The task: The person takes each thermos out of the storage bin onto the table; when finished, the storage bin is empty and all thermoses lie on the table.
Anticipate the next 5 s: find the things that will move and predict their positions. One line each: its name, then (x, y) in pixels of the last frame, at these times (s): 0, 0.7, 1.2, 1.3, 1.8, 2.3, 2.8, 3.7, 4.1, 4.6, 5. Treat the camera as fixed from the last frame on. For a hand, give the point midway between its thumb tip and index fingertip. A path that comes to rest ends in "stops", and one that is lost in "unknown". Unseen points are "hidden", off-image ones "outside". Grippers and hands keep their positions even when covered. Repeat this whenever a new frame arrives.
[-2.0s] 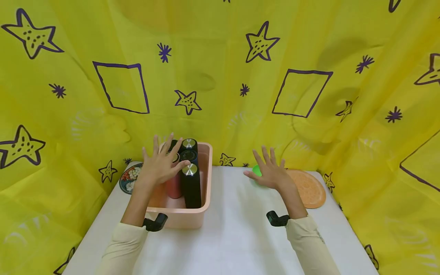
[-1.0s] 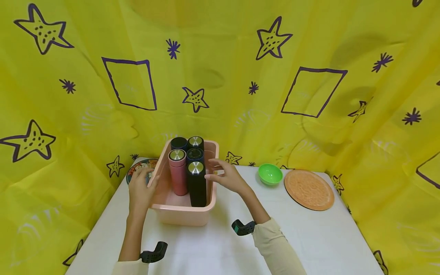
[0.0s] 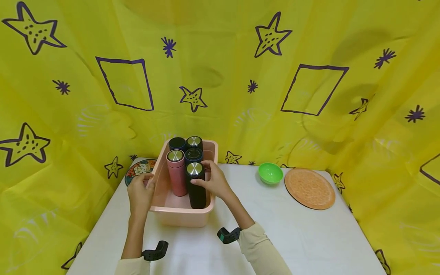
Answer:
black thermos with silver top: (197, 186) (197, 186) (197, 187) (196, 186) (196, 187) (196, 183) (207, 160) (242, 169) (241, 174) stops
right hand: (200, 172) (198, 173) (199, 174) (199, 174) (199, 175) (198, 169) (215, 143) (250, 152) (248, 159) (245, 161) (245, 162)

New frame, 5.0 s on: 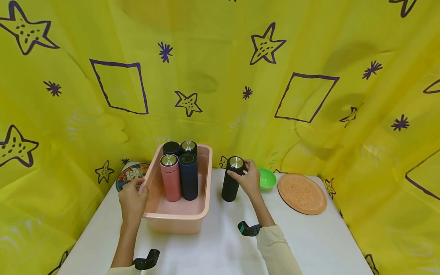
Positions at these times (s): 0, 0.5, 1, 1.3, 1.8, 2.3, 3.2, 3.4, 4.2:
right hand: (239, 166) (239, 166) (239, 166) (240, 166) (240, 166) (240, 165) (225, 151) (215, 150) (194, 156)

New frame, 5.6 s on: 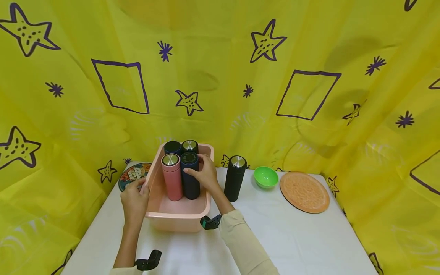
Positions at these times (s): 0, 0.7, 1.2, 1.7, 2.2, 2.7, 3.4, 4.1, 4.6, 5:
navy blue thermos: (190, 176) (191, 176) (191, 177) (192, 178) (192, 176) (192, 173) (194, 168) (208, 160) (225, 161) (239, 170)
right hand: (194, 162) (194, 163) (193, 165) (194, 165) (193, 164) (194, 160) (197, 154) (215, 144) (232, 146) (246, 154)

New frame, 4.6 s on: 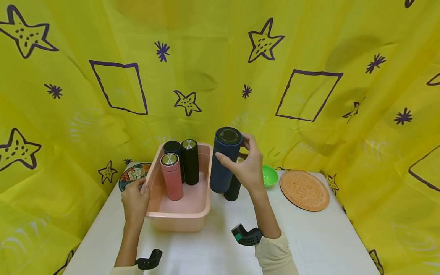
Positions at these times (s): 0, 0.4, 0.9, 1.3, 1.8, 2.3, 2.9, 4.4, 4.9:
navy blue thermos: (223, 160) (238, 169) (250, 176) (252, 179) (251, 182) stops
right hand: (230, 145) (244, 153) (259, 162) (263, 168) (260, 171) (258, 171) (259, 170) (258, 170) (260, 167)

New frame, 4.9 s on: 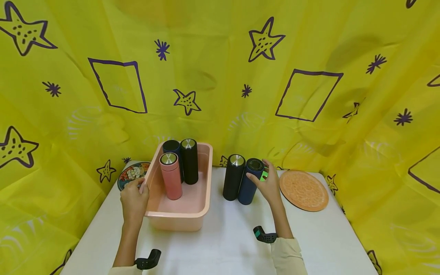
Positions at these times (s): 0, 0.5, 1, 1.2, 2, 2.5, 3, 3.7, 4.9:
right hand: (259, 167) (260, 158) (243, 146) (229, 147) (193, 158) (181, 161) (175, 162) (173, 166) (172, 171)

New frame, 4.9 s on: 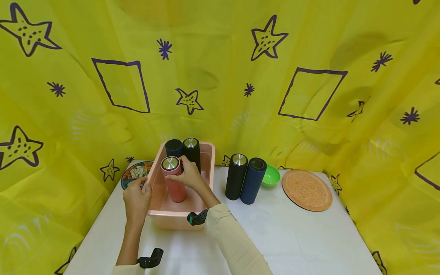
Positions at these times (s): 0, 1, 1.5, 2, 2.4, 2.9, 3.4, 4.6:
pink thermos: (174, 180) (177, 167) (186, 156) (205, 146) (221, 154) (230, 173) (233, 187) (236, 192)
right hand: (174, 170) (178, 153) (188, 139) (209, 127) (226, 136) (235, 160) (240, 175) (242, 181)

